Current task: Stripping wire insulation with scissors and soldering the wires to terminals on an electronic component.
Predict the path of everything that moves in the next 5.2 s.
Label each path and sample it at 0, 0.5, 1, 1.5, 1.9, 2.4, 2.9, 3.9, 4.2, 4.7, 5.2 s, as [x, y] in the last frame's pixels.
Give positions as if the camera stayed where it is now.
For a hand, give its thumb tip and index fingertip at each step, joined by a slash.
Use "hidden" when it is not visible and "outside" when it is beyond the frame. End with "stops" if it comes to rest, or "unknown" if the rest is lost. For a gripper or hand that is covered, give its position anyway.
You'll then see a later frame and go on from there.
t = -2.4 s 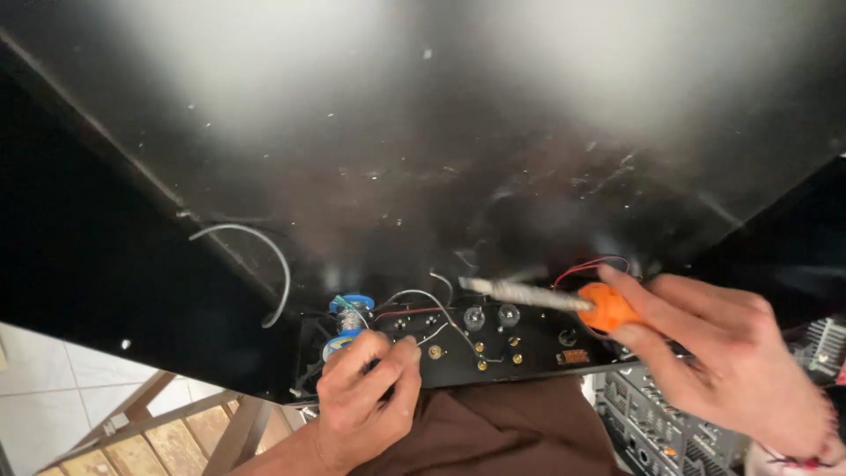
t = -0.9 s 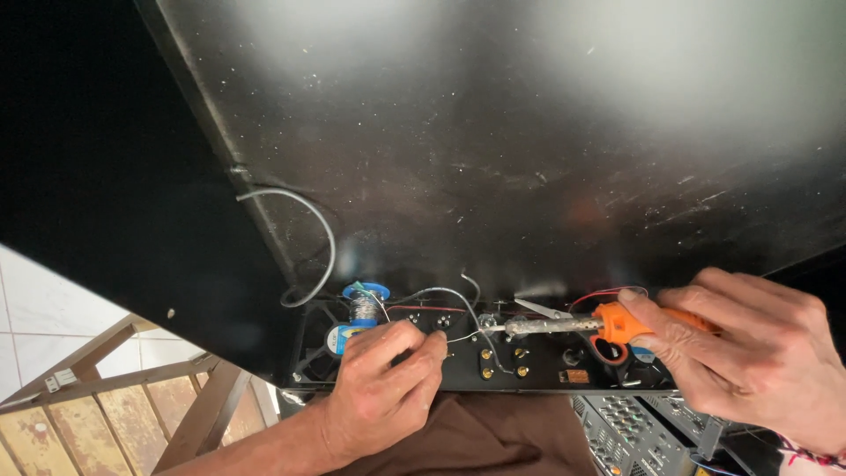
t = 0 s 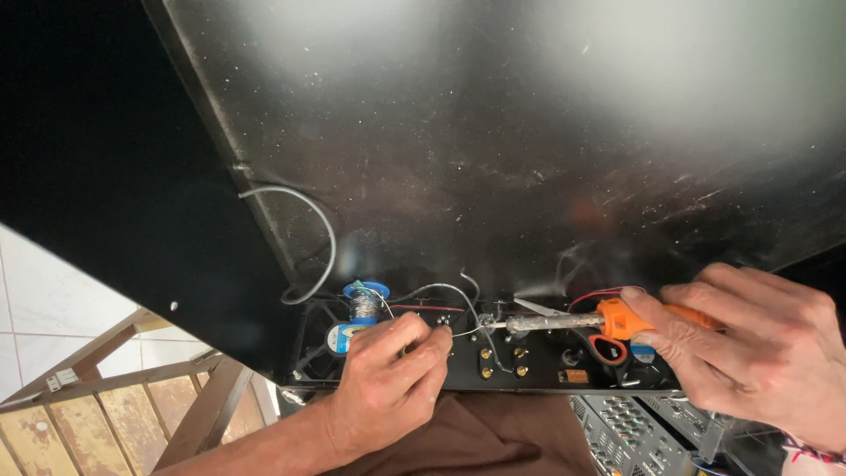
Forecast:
left hand: [431, 334]/[443, 348] [434, 331]/[449, 344] [435, 331]/[446, 346] [437, 329]/[450, 342] [439, 325]/[454, 337] [439, 327]/[452, 343] [450, 325]/[455, 342] [450, 336]/[459, 321] [454, 337]/[461, 321] [448, 334]/[457, 323] [455, 333]/[466, 322]

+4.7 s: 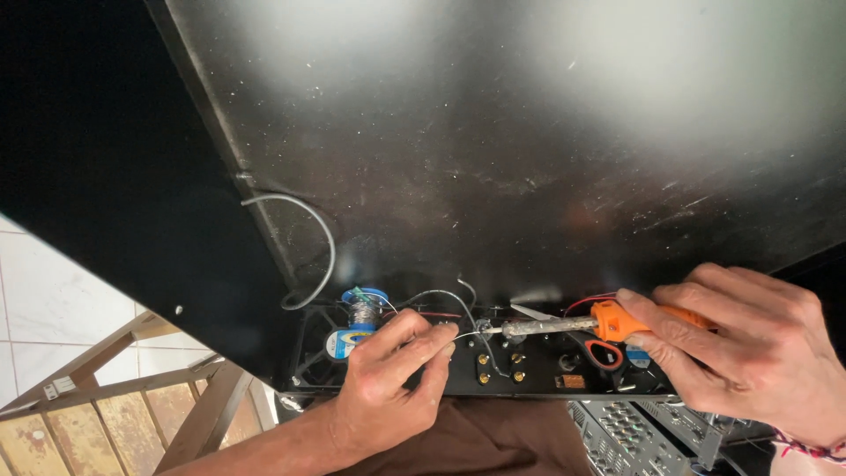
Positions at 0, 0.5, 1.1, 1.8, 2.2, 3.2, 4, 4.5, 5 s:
silver solder wire from blue spool: [453, 338] [461, 338] [467, 335] [466, 337] [470, 334] stops
left hand: [445, 339]/[453, 327] [452, 338]/[463, 327] [457, 334]/[468, 324] [460, 336]/[465, 331] [463, 330]/[470, 328] [463, 338]/[460, 325] [462, 335]/[463, 327] stops

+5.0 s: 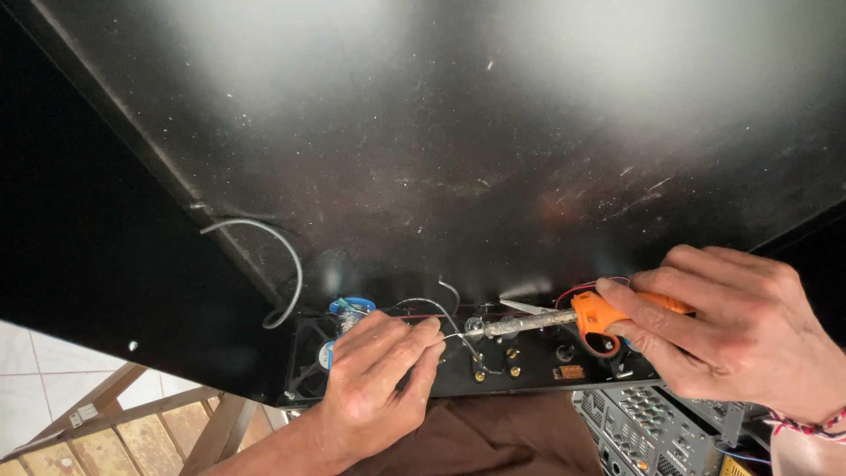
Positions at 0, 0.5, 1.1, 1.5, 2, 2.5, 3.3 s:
orange-handled soldering iron: [588, 313] [588, 315] [589, 315] [590, 315] [595, 315] [607, 311] [660, 335]
silver solder wire from blue spool: [444, 338] [453, 336] [455, 337] [457, 337] [446, 343] [418, 372] [433, 353]
left hand: [435, 335]/[438, 333] [425, 325]/[446, 329] [426, 322]/[447, 326] [435, 324]/[449, 330] [431, 335]/[440, 339] [418, 368]/[413, 356] [501, 384]/[508, 384]
right hand: [614, 318]/[601, 287] [610, 319]/[604, 290] [612, 320]/[608, 290] [614, 318]/[607, 291] [618, 317]/[613, 291] [639, 318]/[631, 288] [677, 349]/[690, 311]

